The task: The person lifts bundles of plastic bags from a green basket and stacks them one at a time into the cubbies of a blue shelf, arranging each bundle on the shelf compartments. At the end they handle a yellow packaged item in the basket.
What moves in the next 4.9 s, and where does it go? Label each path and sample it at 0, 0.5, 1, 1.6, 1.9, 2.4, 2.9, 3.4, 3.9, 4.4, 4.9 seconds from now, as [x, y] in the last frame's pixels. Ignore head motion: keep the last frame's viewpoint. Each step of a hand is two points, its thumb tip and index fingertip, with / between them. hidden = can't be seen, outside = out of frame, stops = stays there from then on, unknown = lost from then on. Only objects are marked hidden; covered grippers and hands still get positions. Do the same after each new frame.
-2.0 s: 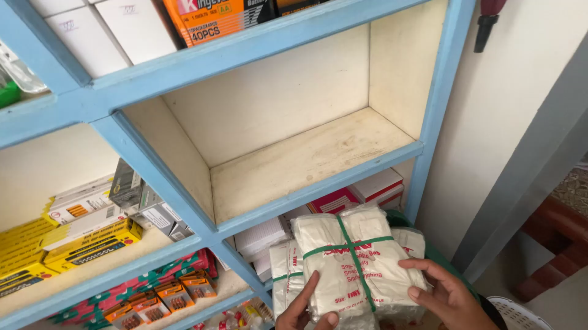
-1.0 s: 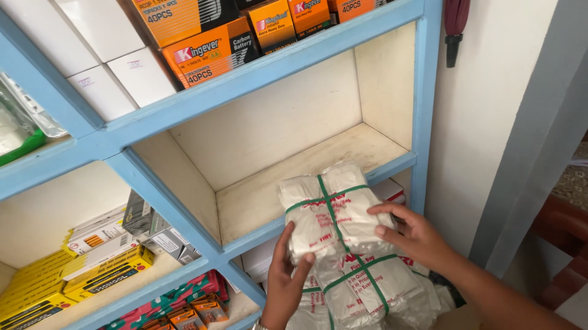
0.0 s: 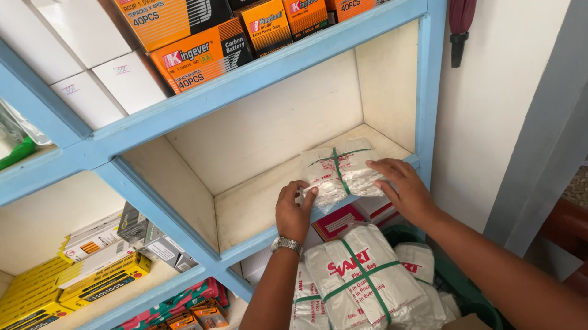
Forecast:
white plastic bag bundle with green ties: [340, 171] [346, 157] [345, 152] [346, 155] [350, 150] [350, 145] [349, 142] [345, 137] [340, 141] stops
white plastic bag bundle with green ties: [365, 277] [365, 277] [365, 277] [365, 277] [365, 277] [365, 277] [365, 277] [365, 277] [365, 277] [365, 277] [358, 265]
left hand: [315, 189]/[305, 187] [324, 180]/[316, 181] [327, 188]/[326, 175] [330, 192]/[327, 178] [342, 195]/[328, 174] [364, 193]/[333, 168] [363, 197]/[333, 163] [350, 183]/[332, 153] [325, 262]/[317, 245] [336, 295]/[305, 266] [348, 299]/[311, 273]
right hand: [377, 185]/[370, 163] [384, 168]/[375, 158] [392, 159]/[383, 151] [388, 166]/[382, 158] [391, 161]/[387, 152] [389, 153]/[387, 146] [388, 148]/[387, 142] [379, 168]/[385, 143] [386, 211]/[391, 176] [370, 274]/[368, 244] [386, 271]/[393, 240]

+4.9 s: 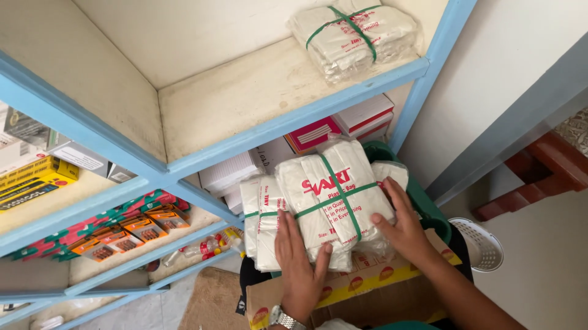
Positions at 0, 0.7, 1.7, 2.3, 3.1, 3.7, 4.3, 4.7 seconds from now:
white plastic bag bundle with green ties: [335, 199] [341, 207] [346, 212] [349, 214] [347, 210] [346, 210] [342, 215] [327, 212]
left hand: [327, 245]/[287, 215] [337, 257]/[289, 222] [331, 256]/[291, 224] [317, 264]/[295, 229] [312, 264]/[294, 230] [310, 264]/[290, 226] [324, 271]/[295, 231] [326, 269]/[307, 230]
right hand: [373, 215]/[386, 180] [385, 233]/[388, 199] [393, 238]/[396, 206] [396, 247]/[399, 212] [402, 247]/[403, 208] [400, 244]/[401, 201] [403, 237]/[399, 206] [391, 271]/[379, 221]

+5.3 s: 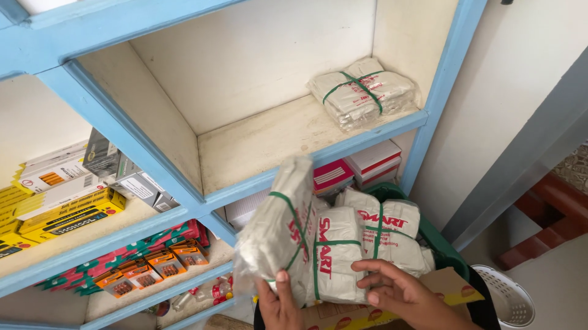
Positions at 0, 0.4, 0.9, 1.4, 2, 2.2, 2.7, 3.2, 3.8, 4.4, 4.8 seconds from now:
white plastic bag bundle with green ties: [280, 227] [313, 234] [339, 251] [348, 246] [350, 246] [349, 247] [347, 234] [330, 200] [318, 176] [314, 160] [305, 150]
left hand: [280, 271]/[270, 252] [294, 269]/[290, 251] [328, 297]/[329, 289] unknown
right hand: [368, 291]/[357, 270] [362, 301]/[354, 264] [388, 290]/[381, 258] [403, 279]/[398, 258] [403, 272]/[397, 252] [402, 272]/[396, 251] [402, 263]/[397, 238] [393, 229]/[387, 201] [373, 194]/[367, 170] [365, 180]/[364, 156] [348, 173]/[354, 145]

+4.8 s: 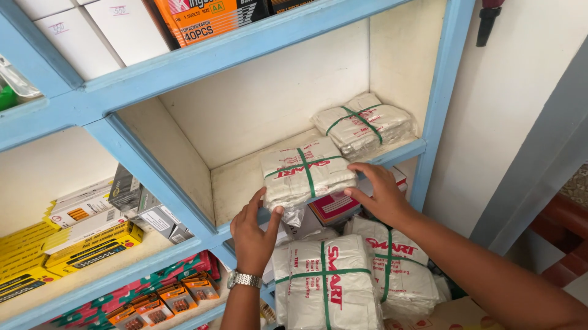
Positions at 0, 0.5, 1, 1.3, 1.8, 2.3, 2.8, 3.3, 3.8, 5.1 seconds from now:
white plastic bag bundle with green ties: [307, 172] [302, 166] [298, 160] [297, 157] [300, 149] [298, 147] [294, 151] [275, 162] [237, 175] [259, 157]
left hand: [280, 209]/[262, 189] [277, 201]/[260, 184] [277, 199]/[264, 191] [276, 198]/[268, 195] [285, 199]/[275, 187] [285, 196]/[275, 182] [285, 191]/[267, 179] [248, 195]/[246, 188] [255, 208]/[239, 191] [344, 160]/[341, 131]
right hand: [347, 192]/[351, 167] [343, 181]/[347, 157] [338, 171]/[343, 159] [335, 175]/[339, 165] [334, 174]/[335, 158] [331, 173]/[332, 155] [331, 174]/[334, 151] [315, 184]/[310, 167] [282, 190]/[279, 172] [392, 140]/[392, 109]

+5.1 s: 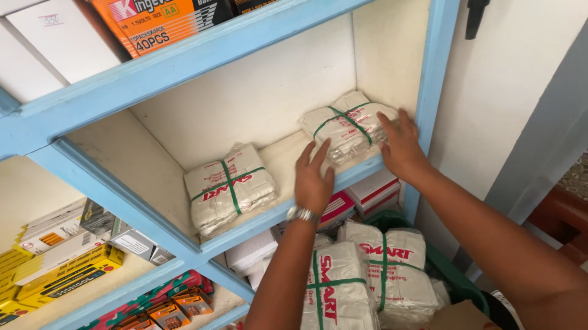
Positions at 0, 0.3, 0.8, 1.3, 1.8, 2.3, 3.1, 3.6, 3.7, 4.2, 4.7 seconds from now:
white plastic bag bundle with green ties: [347, 126] [351, 126] [305, 147] [302, 144] stops
white plastic bag bundle with green ties: [333, 286] [333, 286] [333, 286] [333, 286] [333, 286] [333, 286] [333, 286] [333, 286] [333, 286] [333, 286] [316, 277]
left hand: [331, 171]/[326, 141] [340, 158]/[345, 139] [289, 182]/[289, 167] [278, 187]/[265, 168] [274, 181]/[263, 164] [285, 187]/[277, 170] [285, 187]/[283, 171] [287, 188]/[280, 165] [286, 191]/[282, 169] [297, 280]/[279, 256] [295, 305]/[275, 289]
right hand: [382, 146]/[380, 114] [377, 147]/[376, 122] [333, 168]/[331, 145] [324, 161]/[324, 140] [320, 157]/[324, 137] [324, 162]/[321, 142] [328, 158]/[322, 143] [333, 161]/[333, 133] [337, 168]/[335, 143] [368, 260]/[356, 227] [362, 293]/[354, 260]

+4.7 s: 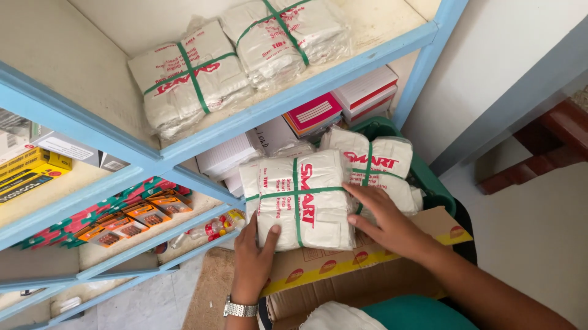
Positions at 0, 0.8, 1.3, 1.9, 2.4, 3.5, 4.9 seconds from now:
white plastic bag bundle with green ties: [300, 199] [308, 208] [315, 212] [320, 205] [326, 208] [394, 181] [441, 149]
left hand: [277, 228]/[255, 211] [276, 223]/[258, 205] [277, 215]/[268, 200] [288, 236]/[285, 222] [308, 237]/[302, 220] [350, 232]/[323, 200] [373, 206]/[359, 182]
right hand: [350, 219]/[345, 185] [357, 230]/[354, 198] [368, 228]/[363, 199] [359, 254]/[358, 204] [361, 245]/[362, 214] [426, 220]/[425, 196] [487, 204]/[498, 161]

